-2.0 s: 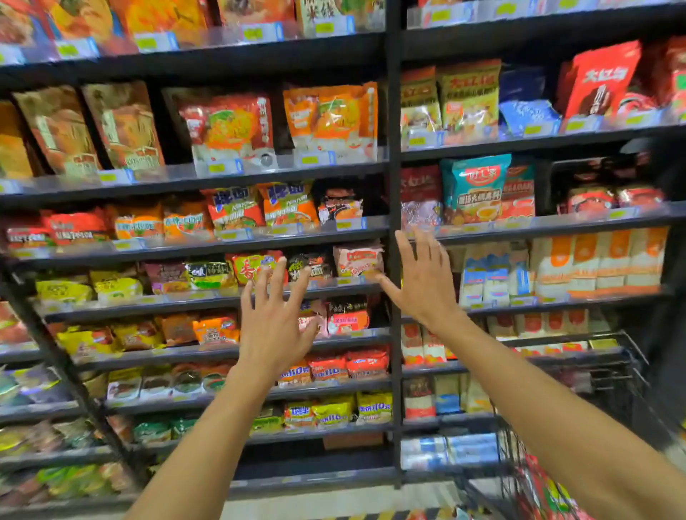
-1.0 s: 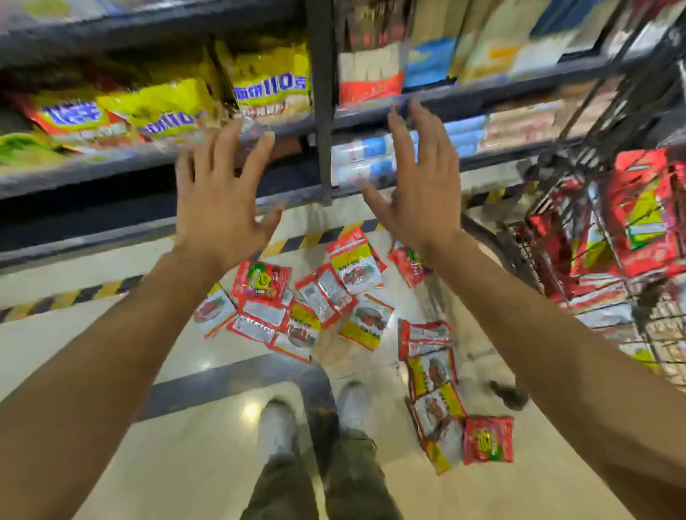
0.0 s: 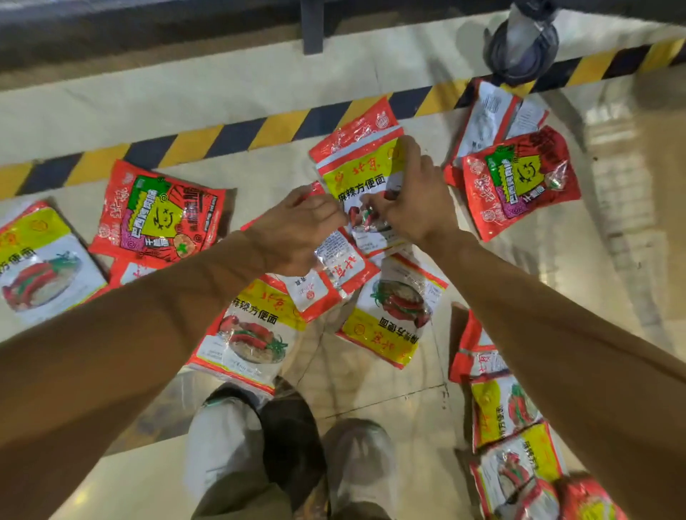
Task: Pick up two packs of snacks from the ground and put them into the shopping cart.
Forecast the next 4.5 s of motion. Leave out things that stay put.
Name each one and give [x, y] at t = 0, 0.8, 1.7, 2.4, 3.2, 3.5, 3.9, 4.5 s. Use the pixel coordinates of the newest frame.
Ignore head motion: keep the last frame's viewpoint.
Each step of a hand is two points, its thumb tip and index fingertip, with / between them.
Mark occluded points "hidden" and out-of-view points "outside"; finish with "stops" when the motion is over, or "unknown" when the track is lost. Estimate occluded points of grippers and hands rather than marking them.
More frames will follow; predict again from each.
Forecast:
red-edged white snack pack with barcode: [325, 268] hidden hidden hidden hidden hidden hidden outside

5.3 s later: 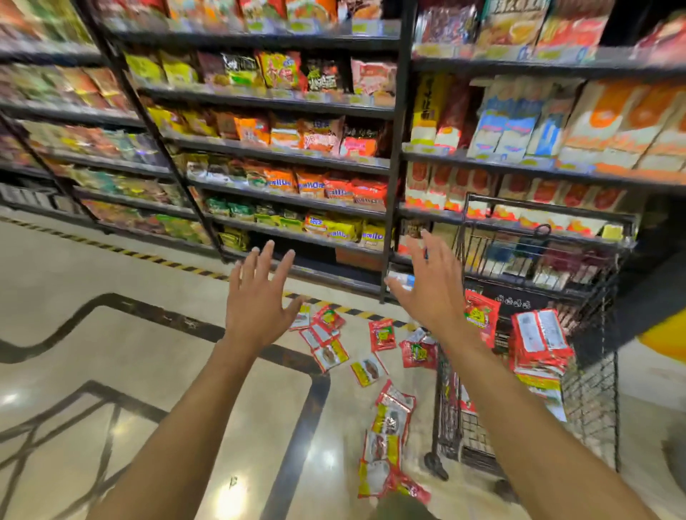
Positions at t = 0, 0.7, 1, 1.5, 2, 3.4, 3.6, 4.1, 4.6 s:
yellow and white noodle pack: [301, 315] [301, 315] [301, 315] [301, 315] [296, 315] [245, 207] [232, 205] [321, 245] outside
red snack pack with yellow cartoon: [329, 318] [329, 318] [329, 318] [329, 318] [325, 318] [306, 202] [301, 201] [478, 266] outside
left hand: [303, 295]/[288, 250] [261, 240]/[256, 216] [272, 229]/[271, 215] [294, 281]/[294, 271] [297, 312]/[287, 311] [240, 205]/[240, 202] [226, 198]/[227, 199] [311, 226]/[311, 203] outside/[679, 386]
right hand: [388, 277]/[408, 241] [308, 235]/[325, 214] [304, 227]/[317, 211] [319, 278]/[329, 271] [319, 314]/[331, 307] [309, 204]/[310, 196] [305, 201]/[310, 192] [492, 270]/[498, 250] outside

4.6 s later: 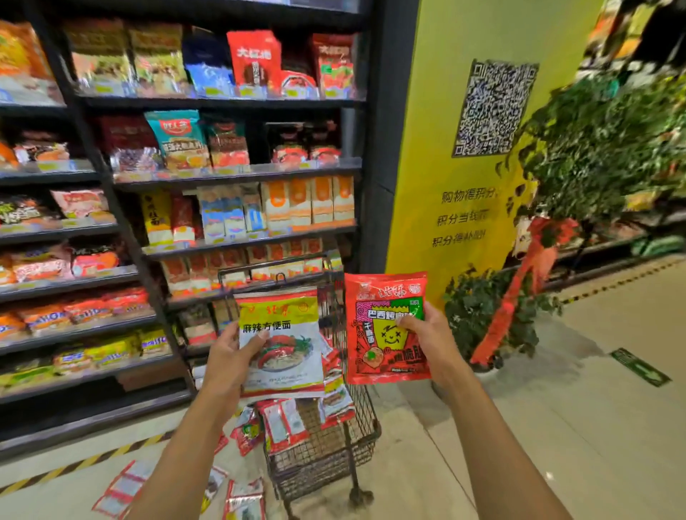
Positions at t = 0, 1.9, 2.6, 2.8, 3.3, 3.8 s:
yellow and white noodle pack: [280, 343] [281, 404] [282, 412] stops
red snack pack with yellow cartoon: [386, 327] [328, 402] [335, 393] stops
left hand: [272, 328]/[263, 317] [281, 403]/[272, 403] [233, 344]/[226, 335] [191, 341]/[174, 332] [18, 416]/outside outside
right hand: [395, 318]/[396, 308] [329, 384]/[333, 380] [271, 315]/[275, 309] [242, 308]/[247, 295] [134, 341]/[144, 315] [82, 347]/[103, 321]

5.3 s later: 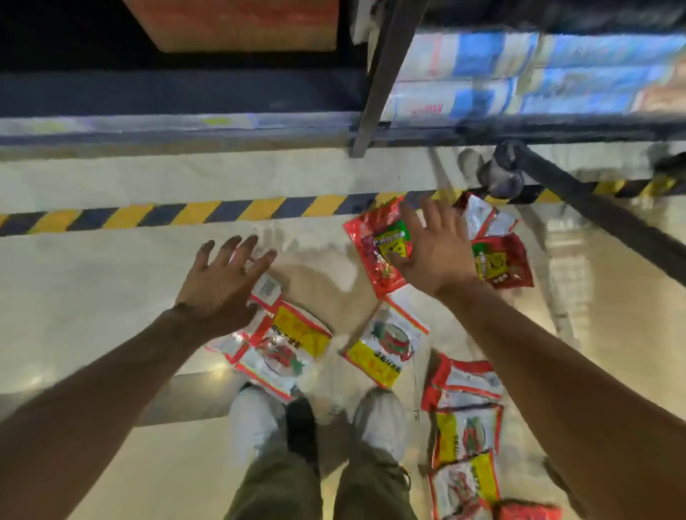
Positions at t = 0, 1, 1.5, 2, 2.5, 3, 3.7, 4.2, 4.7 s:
red-edged white snack pack with barcode: [263, 292] [264, 248] [149, 42] hidden hidden hidden hidden hidden hidden
red snack pack with yellow cartoon: [384, 244] [389, 250] [460, 125] hidden hidden hidden hidden hidden hidden
left hand: [249, 315]/[265, 258] [234, 248]/[228, 232] outside unknown
right hand: [389, 253]/[406, 204] [384, 253]/[410, 209] [541, 106]/outside unknown

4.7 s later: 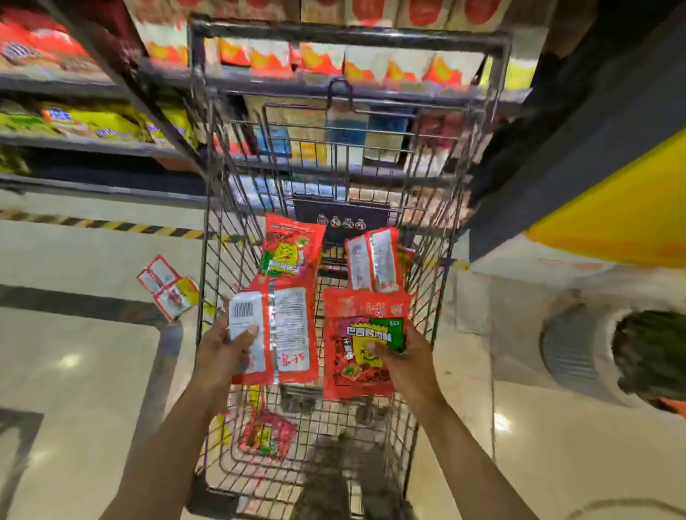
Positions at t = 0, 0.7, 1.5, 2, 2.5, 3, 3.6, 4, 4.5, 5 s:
red-edged white snack pack with barcode: [273, 332] [283, 337] [282, 345] stops
left hand: [254, 330]/[256, 317] [278, 332]/[268, 315] unknown

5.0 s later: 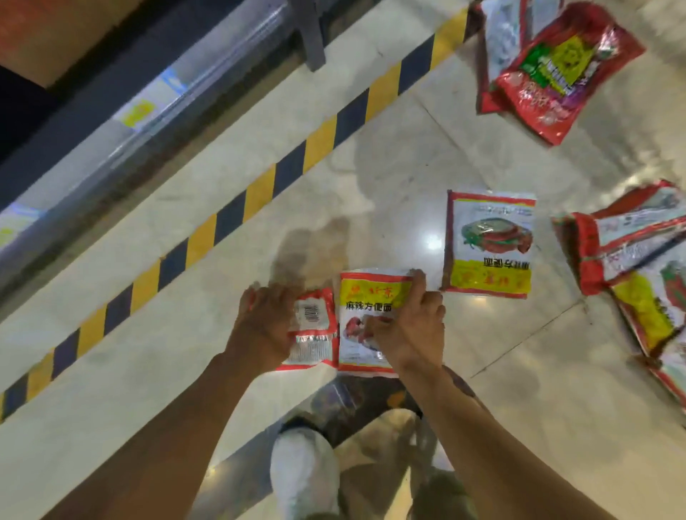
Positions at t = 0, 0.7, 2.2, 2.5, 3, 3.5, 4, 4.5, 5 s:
red-edged white snack pack with barcode: [308, 329] [180, 233] hidden hidden hidden hidden hidden hidden hidden
yellow and white noodle pack: [373, 323] [376, 243] hidden hidden hidden hidden hidden hidden hidden
left hand: [292, 345]/[296, 295] [191, 227]/[177, 193] unknown
right hand: [366, 323]/[411, 277] [376, 219]/[400, 184] unknown

